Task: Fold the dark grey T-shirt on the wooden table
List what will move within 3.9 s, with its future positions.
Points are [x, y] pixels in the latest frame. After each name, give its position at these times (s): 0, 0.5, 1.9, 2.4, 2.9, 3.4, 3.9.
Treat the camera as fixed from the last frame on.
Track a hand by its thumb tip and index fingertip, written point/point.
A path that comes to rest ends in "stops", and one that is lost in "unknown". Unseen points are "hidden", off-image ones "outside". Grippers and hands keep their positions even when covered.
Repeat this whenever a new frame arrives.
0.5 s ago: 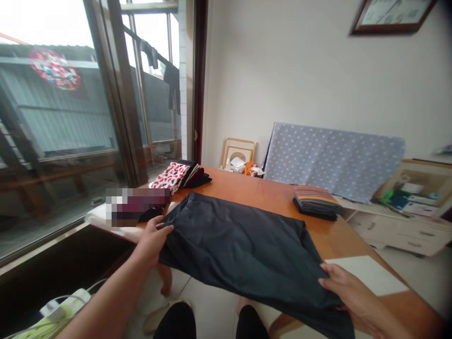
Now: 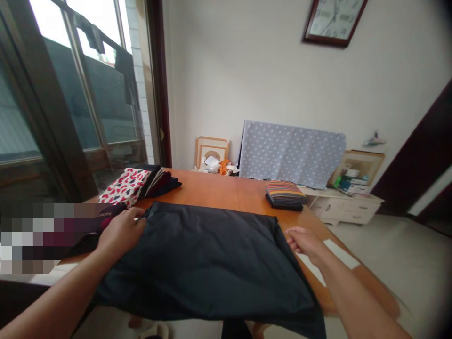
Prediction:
dark grey T-shirt: [210, 264] [218, 249] [219, 249] [219, 249] [210, 247] [205, 246] [203, 241]
left hand: [146, 219]/[145, 215] [175, 209]/[177, 204] [186, 206]/[180, 203] [156, 204]/[156, 202] [134, 242]/[126, 248] [129, 240]/[121, 236] [199, 265]/[201, 260]
right hand: [287, 232]/[286, 236] [266, 222]/[267, 219] unknown

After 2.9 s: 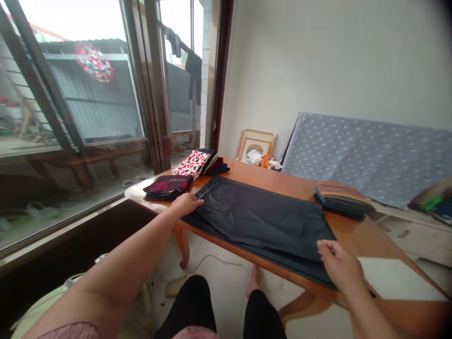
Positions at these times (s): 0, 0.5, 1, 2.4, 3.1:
dark grey T-shirt: [256, 221] [254, 218] [253, 213] stops
left hand: [202, 201]/[196, 204] [200, 199]/[193, 195] [251, 228]/[251, 226] [282, 234]/[278, 237] [273, 242]/[277, 237]

